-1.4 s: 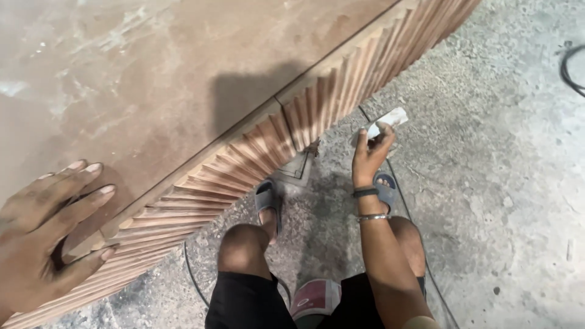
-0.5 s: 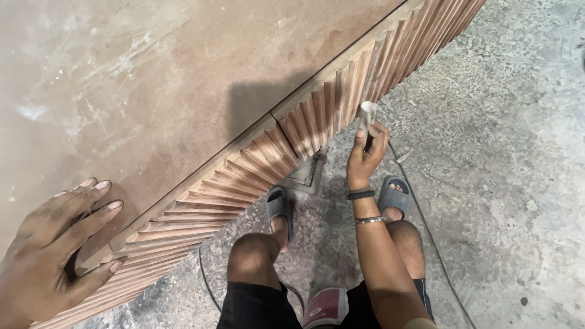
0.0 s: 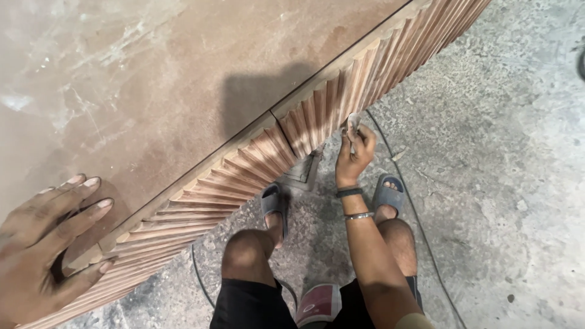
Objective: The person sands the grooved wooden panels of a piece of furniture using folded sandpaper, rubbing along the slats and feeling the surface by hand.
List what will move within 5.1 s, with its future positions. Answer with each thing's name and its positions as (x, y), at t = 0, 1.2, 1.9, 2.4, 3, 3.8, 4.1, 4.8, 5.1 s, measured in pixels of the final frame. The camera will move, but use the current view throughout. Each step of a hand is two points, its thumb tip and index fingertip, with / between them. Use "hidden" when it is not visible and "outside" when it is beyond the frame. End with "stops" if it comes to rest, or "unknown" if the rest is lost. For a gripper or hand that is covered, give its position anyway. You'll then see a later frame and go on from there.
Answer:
folded gray-white sandpaper: (353, 125) (348, 127) (346, 128) (352, 130) (355, 128) (367, 134) (366, 133) (358, 131) (359, 134)
left hand: (105, 262)/(101, 206) (106, 261)/(105, 201) (108, 262)/(107, 202) (111, 268)/(113, 205) stops
right hand: (344, 132)/(348, 127) (338, 141)/(344, 134) (340, 140)/(343, 135) (339, 137)/(347, 137) (342, 134)/(350, 134) (358, 135)/(364, 140) (362, 131)/(369, 133) (352, 126)/(381, 117) (345, 129)/(357, 129)

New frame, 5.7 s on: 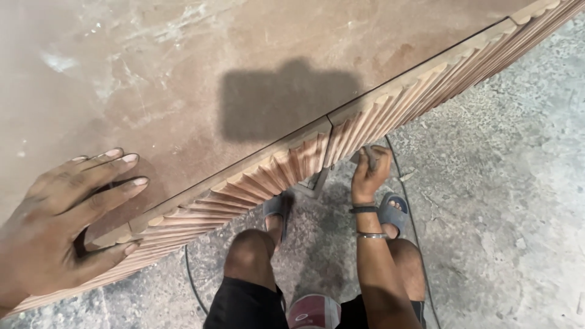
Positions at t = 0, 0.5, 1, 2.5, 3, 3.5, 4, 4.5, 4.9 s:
folded gray-white sandpaper: (367, 155) (373, 150) (370, 156) (389, 150) (372, 147) (382, 146) (379, 148) (376, 148) (376, 143)
right hand: (363, 148)/(369, 150) (368, 143)/(375, 148) (367, 144)/(375, 147) (388, 144)/(395, 145) (367, 141)/(377, 144) (372, 141)/(385, 142) (366, 141)/(375, 145) stops

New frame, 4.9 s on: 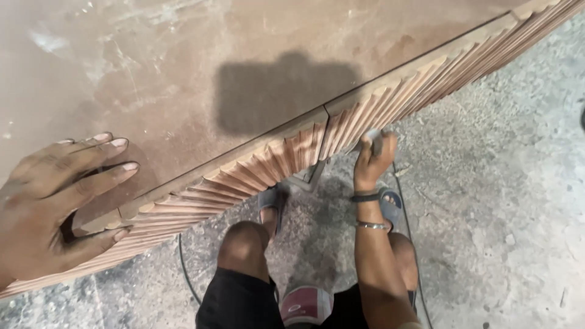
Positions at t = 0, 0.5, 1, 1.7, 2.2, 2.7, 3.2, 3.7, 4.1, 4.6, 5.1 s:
folded gray-white sandpaper: (372, 138) (370, 142) (366, 146) (364, 150) (398, 153) (378, 160) (349, 156) (347, 157) (338, 169) (355, 168) (354, 155)
left hand: (117, 229)/(127, 167) (117, 231)/(126, 168) (119, 231)/(131, 168) (117, 227)/(126, 164) (105, 224)/(112, 165) (86, 208)/(85, 149) (87, 216)/(89, 154) (91, 217)/(92, 156) (97, 213)/(97, 151) (92, 217)/(92, 156) (92, 219)/(91, 156)
right hand: (364, 139)/(375, 139) (364, 136)/(370, 139) (363, 138)/(369, 142) (357, 143)/(367, 144) (396, 153)/(403, 147) (375, 161)/(387, 157) (340, 153)/(359, 153) (339, 152)/(350, 150) (333, 162)/(341, 163) (351, 161)/(360, 159) (345, 150)/(354, 150)

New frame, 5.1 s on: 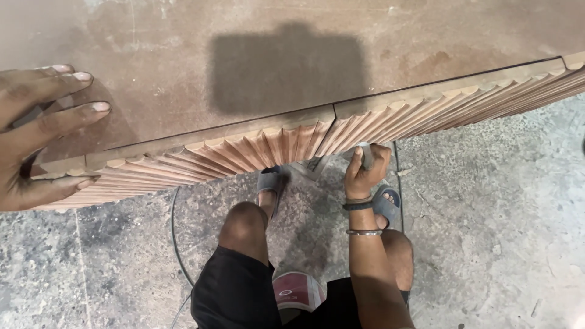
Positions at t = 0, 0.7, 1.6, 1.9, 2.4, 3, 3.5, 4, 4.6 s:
folded gray-white sandpaper: (365, 154) (360, 154) (356, 157) (357, 156) (351, 180) (335, 189) (341, 189) (343, 189) (345, 188)
left hand: (92, 176)/(100, 109) (95, 172)/(105, 107) (94, 171)/(107, 103) (89, 168)/(105, 101) (76, 161)/(85, 89) (78, 142)/(46, 79) (332, 178)/(337, 162) (342, 187)/(339, 171) (309, 152)/(345, 151)
right hand: (356, 147)/(365, 149) (352, 148)/(359, 152) (350, 148)/(356, 152) (350, 150)/(357, 153) (342, 177)/(350, 179) (331, 184)/(342, 174) (337, 178)/(347, 168) (340, 178)/(349, 168) (342, 178)/(350, 165)

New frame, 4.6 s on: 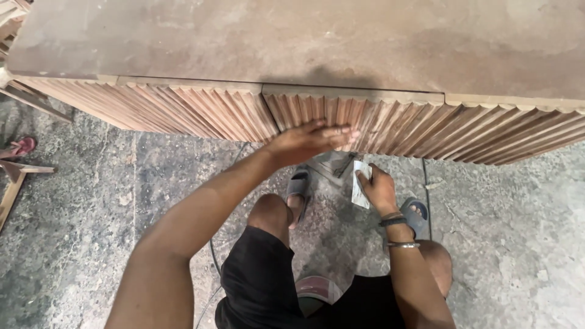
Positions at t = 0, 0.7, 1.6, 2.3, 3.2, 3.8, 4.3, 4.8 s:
folded gray-white sandpaper: (361, 184) (362, 183) (365, 178) (363, 183) (356, 183) (294, 97) (291, 80) (295, 99)
left hand: (323, 139)/(353, 136) (317, 136)/(325, 115) (195, 86)/(158, 93) (258, 124)/(217, 99) (358, 200)/(331, 164) (306, 125)/(294, 99) (297, 98)/(294, 80) (310, 115)/(298, 93)
right hand: (358, 173)/(368, 163) (359, 172)/(369, 163) (361, 167)/(373, 160) (357, 175)/(364, 169) (360, 179)/(360, 177) (426, 115)/(449, 79) (386, 118)/(384, 50) (399, 118)/(400, 51)

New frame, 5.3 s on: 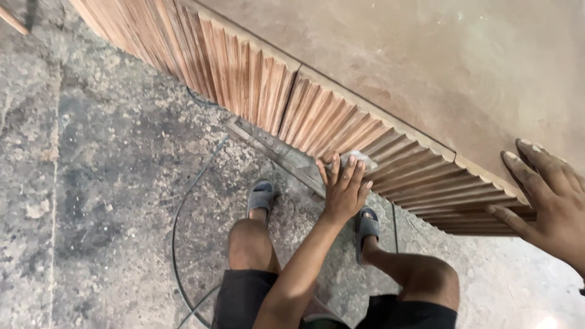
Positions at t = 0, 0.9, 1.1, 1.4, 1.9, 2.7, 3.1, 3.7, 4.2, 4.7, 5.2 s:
folded gray-white sandpaper: (356, 162) (358, 164) (376, 153) (380, 153) (390, 142) (402, 137) (349, 172) (307, 166) (372, 154) (369, 157) (379, 146)
left hand: (374, 181)/(365, 156) (368, 179)/(369, 164) (382, 172)/(382, 157) (377, 167)/(383, 153) (384, 159)/(387, 146) (392, 154)/(396, 144) (341, 179)/(348, 170) (307, 175)/(308, 170) (364, 157)/(356, 151) (383, 159)/(361, 155) (394, 146)/(372, 142)
right hand: (491, 204)/(511, 152) (498, 201)/(517, 150) (497, 199)/(518, 147) (498, 202)/(520, 149) (496, 204)/(519, 151) (500, 205)/(522, 152) (502, 204)/(524, 151) (500, 208)/(521, 157) (494, 210)/(515, 157) stops

